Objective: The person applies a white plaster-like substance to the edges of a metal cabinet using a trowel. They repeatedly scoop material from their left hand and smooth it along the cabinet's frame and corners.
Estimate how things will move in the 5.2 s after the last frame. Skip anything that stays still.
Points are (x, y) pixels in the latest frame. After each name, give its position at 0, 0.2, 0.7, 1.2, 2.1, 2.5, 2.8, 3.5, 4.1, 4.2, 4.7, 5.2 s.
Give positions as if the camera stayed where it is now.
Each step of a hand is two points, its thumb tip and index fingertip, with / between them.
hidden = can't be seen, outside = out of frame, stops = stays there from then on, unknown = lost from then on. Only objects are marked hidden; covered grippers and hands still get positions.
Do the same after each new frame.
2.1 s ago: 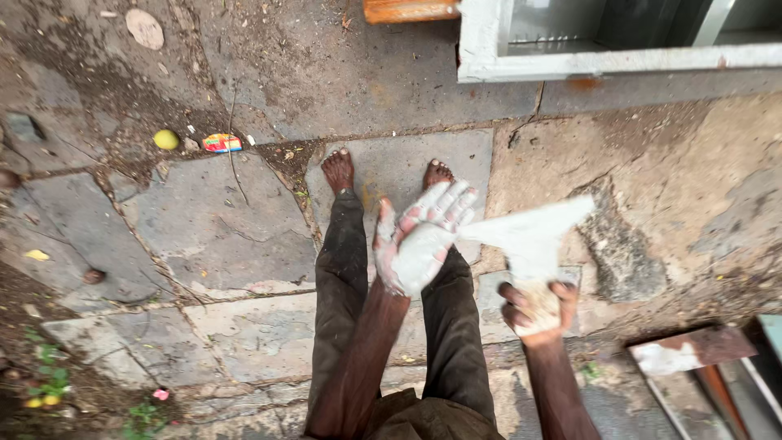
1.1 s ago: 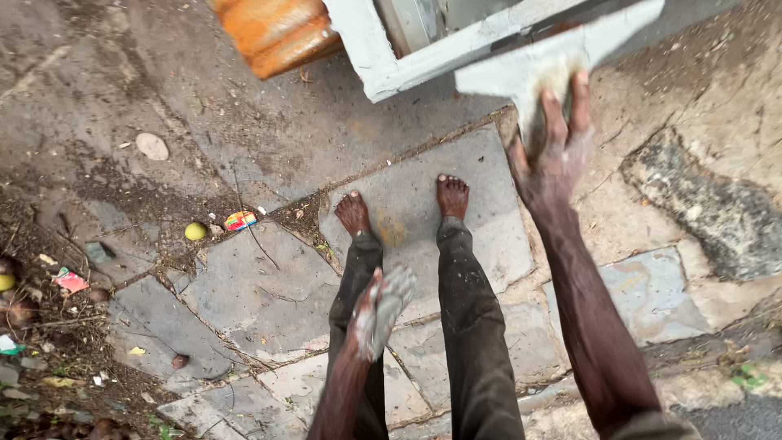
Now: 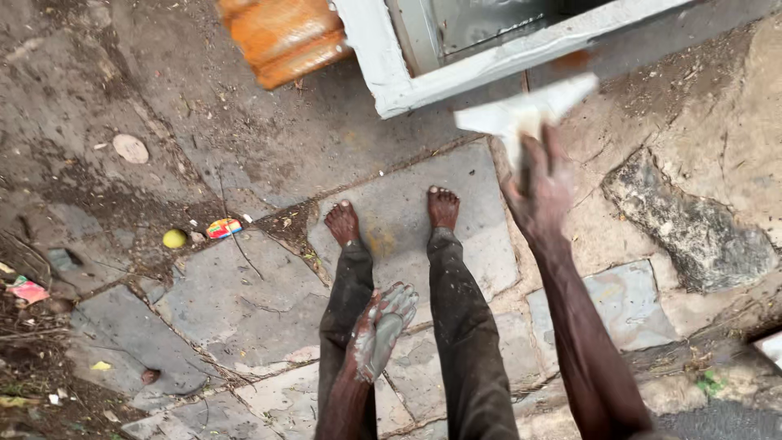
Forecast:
white T-shaped putty trowel: (527, 116) (553, 87) (551, 62) (570, 172) (620, 82) (602, 68) (649, 58) (641, 31) (633, 42) (625, 39) (592, 153) (550, 309)
lump of white putty: (384, 335) (383, 338) (373, 335) (381, 345) (408, 325) (405, 323) (408, 323) (394, 324) (399, 324) (398, 323) (402, 311) (513, 281)
left hand: (379, 296)/(404, 288) (373, 295)/(402, 288) (361, 289)/(392, 280) (367, 283)/(398, 275) (403, 281)/(423, 280) (397, 279)/(420, 276) (403, 276)/(429, 273) (385, 279)/(410, 275) (390, 277)/(420, 272) (388, 279)/(414, 275) (389, 253)/(417, 241) (450, 217)/(530, 189)
right hand: (511, 164)/(528, 130) (533, 168)/(560, 125) (531, 144)/(559, 75) (552, 210)/(577, 160) (577, 129)/(617, 108) (574, 106)/(607, 84) (613, 135)/(658, 95) (619, 119)/(649, 54) (608, 133)/(640, 62) (603, 132)/(632, 63) (581, 209)/(600, 149) (559, 373)/(574, 314)

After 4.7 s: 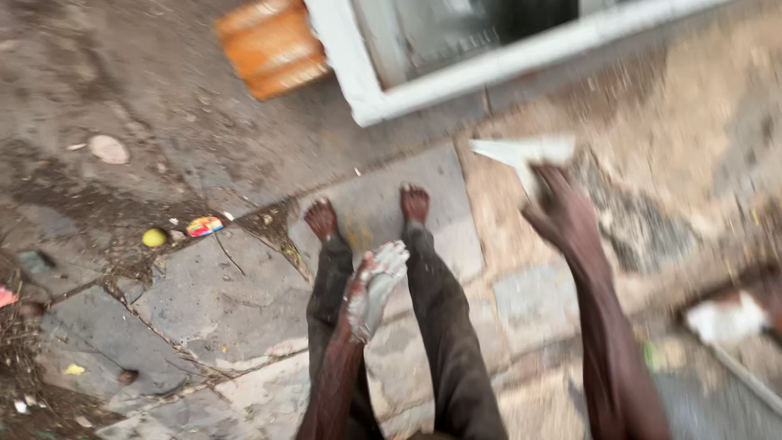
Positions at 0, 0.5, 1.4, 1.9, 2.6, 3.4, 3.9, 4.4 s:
white T-shaped putty trowel: (528, 156) (492, 278) (572, 73) (465, 158) (554, 270) (596, 72) (595, 87) (585, 73)
lump of white putty: (378, 291) (464, 257) (390, 309) (361, 279) (566, 211) (432, 286) stops
left hand: (366, 241)/(390, 231) (414, 208)/(475, 185) (351, 275)/(386, 252) (307, 255)/(354, 211) (523, 159)/(591, 157) (424, 251)/(437, 248) (420, 253)/(433, 254) (420, 253)/(431, 255)
right hand: (521, 202)/(533, 153) (501, 329)/(508, 280) (648, 112)/(580, 76) (522, 235)/(466, 174) (611, 328)/(580, 284) (558, 121)/(601, 98) (550, 130)/(593, 108) (559, 110)/(593, 82)

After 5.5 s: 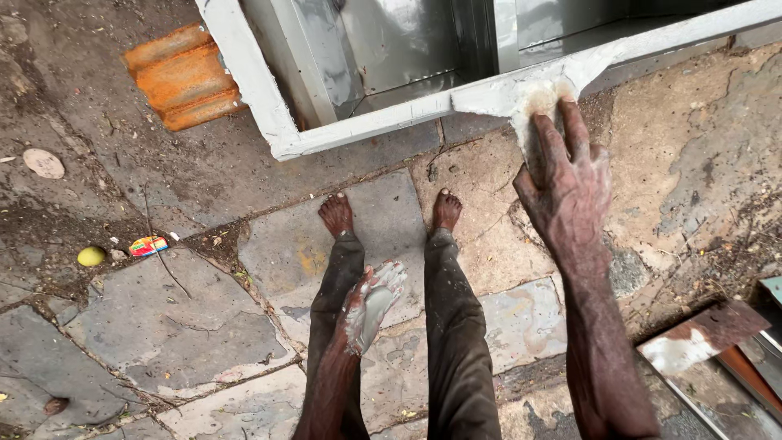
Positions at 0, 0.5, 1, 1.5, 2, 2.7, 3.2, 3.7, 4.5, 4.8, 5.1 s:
white T-shaped putty trowel: (535, 93) (527, 141) (594, 118) (563, 100) (569, 94) (594, 82) (582, 111) (565, 91) (603, 158) (644, 105) (645, 93)
lump of white putty: (375, 308) (365, 309) (373, 310) (399, 313) (410, 301) (403, 305) (401, 304) (402, 305) (406, 303) (422, 306) (425, 319)
left hand: (362, 278)/(380, 274) (362, 273)/(385, 271) (368, 273)/(390, 272) (396, 273)/(409, 274) (406, 264)/(422, 265) (396, 266)/(418, 266) (392, 265)/(414, 263) (396, 266)/(416, 268) (400, 264)/(423, 259) (411, 267)/(433, 261) (408, 284)/(434, 273)
right hand: (527, 169)/(545, 114) (527, 203)/(538, 153) (562, 165)/(595, 140) (534, 126)/(563, 114) (540, 148)/(568, 121) (578, 162)/(600, 108) (570, 175)/(583, 136) (553, 165)/(577, 111) (616, 231)/(622, 171) (678, 189)/(667, 118) (721, 139)/(661, 104)

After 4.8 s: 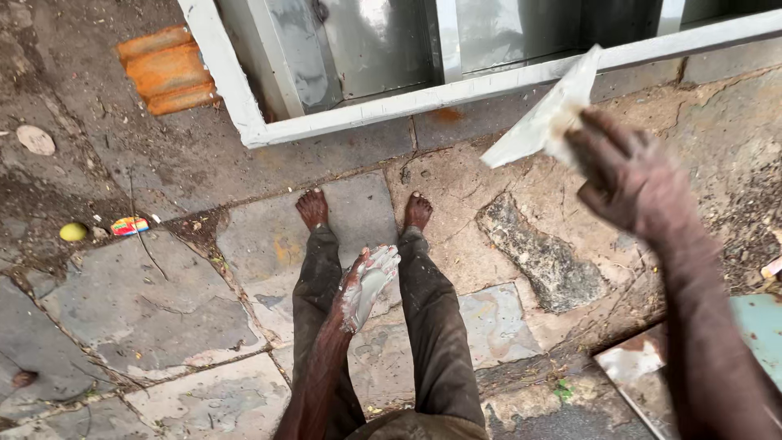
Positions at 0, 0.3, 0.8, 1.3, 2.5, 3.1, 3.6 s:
white T-shaped putty trowel: (556, 120) (551, 109) (347, 236) (568, 335) (442, 111) (446, 109) (458, 176)
lump of white putty: (371, 287) (374, 300) (276, 314) (391, 372) (295, 314) (292, 314) (293, 305)
left hand: (363, 251)/(386, 249) (359, 266)/(387, 260) (221, 297)/(273, 265) (335, 307)/(438, 303) (263, 282)/(304, 266) (260, 283)/(301, 269) (263, 274)/(308, 249)
right hand: (581, 193)/(573, 132) (607, 151)/(562, 119) (385, 301)/(354, 248) (629, 405)/(565, 358) (435, 181)/(448, 120) (441, 177)/(450, 120) (455, 238)/(467, 187)

